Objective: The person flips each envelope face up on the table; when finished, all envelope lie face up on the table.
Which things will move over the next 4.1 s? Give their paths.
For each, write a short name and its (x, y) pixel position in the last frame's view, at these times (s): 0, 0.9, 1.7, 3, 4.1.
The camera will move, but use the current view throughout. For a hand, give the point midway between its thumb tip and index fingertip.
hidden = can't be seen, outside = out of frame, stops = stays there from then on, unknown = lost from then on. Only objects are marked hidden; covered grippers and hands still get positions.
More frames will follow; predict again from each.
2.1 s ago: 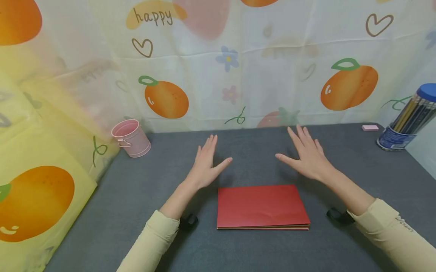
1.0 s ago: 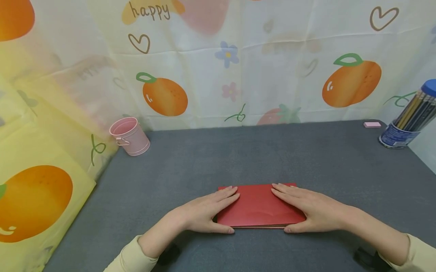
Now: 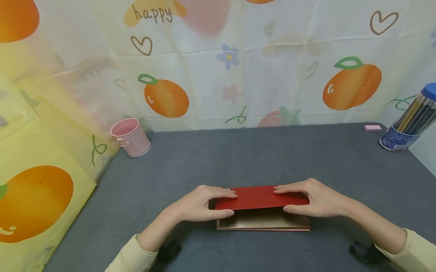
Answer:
bright red envelope: (261, 197) (259, 175) (228, 150) (184, 148) (185, 150)
left hand: (231, 204) (216, 185) (190, 156) (151, 153) (157, 149)
right hand: (275, 199) (278, 178) (249, 152) (208, 147) (215, 144)

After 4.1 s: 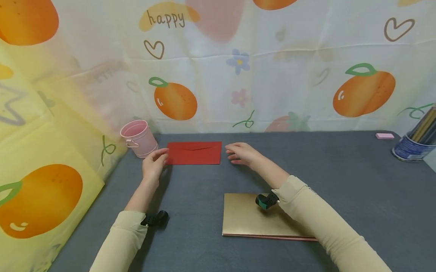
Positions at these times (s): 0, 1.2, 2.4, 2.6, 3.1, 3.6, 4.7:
gold envelope: (264, 217) (264, 217) (271, 214) (270, 214) (271, 205) (269, 197) (266, 178)
left hand: (164, 151) (242, 217) (241, 222) (241, 221) (236, 209) (229, 199) (223, 185)
right hand: (222, 147) (275, 216) (282, 219) (283, 219) (290, 209) (293, 199) (292, 189)

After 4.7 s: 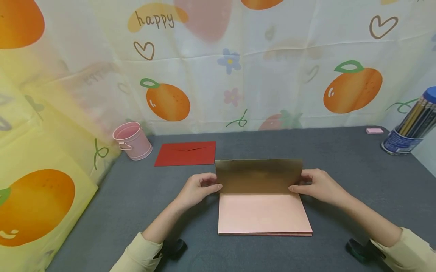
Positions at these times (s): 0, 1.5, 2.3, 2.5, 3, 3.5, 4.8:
gold envelope: (259, 176) (252, 150) stops
left hand: (217, 185) (217, 155) (217, 154) (218, 158) (226, 178) (235, 209) (232, 224)
right hand: (285, 186) (278, 153) (280, 152) (281, 153) (282, 165) (281, 194) (283, 216)

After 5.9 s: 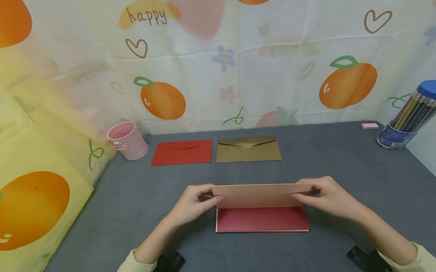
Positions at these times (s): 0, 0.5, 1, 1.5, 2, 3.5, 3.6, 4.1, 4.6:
pale pink envelope: (262, 196) (261, 193) (260, 188) (264, 172) (293, 149) (318, 145) stops
left hand: (219, 199) (218, 203) (219, 201) (223, 185) (254, 157) (279, 146) (276, 146) (257, 159) (247, 200)
right hand: (288, 195) (290, 201) (290, 198) (296, 180) (323, 151) (347, 145) (343, 143) (297, 156) (270, 195)

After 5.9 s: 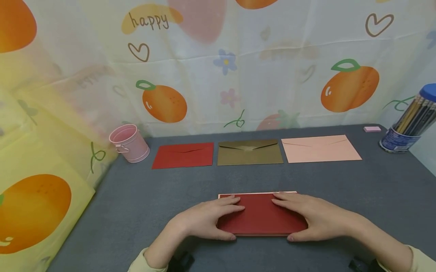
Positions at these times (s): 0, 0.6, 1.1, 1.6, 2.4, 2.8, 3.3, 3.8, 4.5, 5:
dark red envelope: (262, 214) (262, 205) (261, 198) (260, 201) (259, 198) (257, 193) (241, 179) (207, 175) (172, 186) (171, 187)
left hand: (236, 221) (233, 214) (229, 202) (226, 196) (219, 204) (212, 200) (201, 179) (170, 175) (139, 184) (139, 188)
right hand: (274, 217) (278, 209) (280, 198) (283, 196) (285, 201) (282, 198) (269, 182) (241, 174) (202, 184) (200, 186)

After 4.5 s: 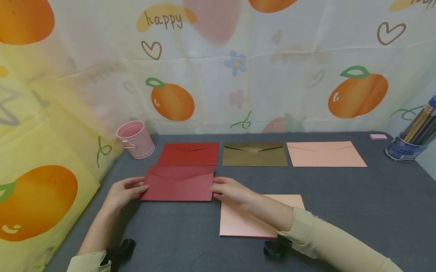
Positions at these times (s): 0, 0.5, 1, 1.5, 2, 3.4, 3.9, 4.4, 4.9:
pale pink envelope: (254, 220) (254, 220) (254, 220) (254, 220) (254, 220) (254, 220) (273, 218) (275, 232) (275, 231)
left hand: (145, 181) (144, 184) (144, 184) (144, 179) (188, 170) (233, 220) (233, 222) (234, 236) (233, 237)
right hand: (208, 183) (205, 185) (207, 186) (215, 181) (247, 177) (283, 216) (283, 222) (285, 233) (287, 236)

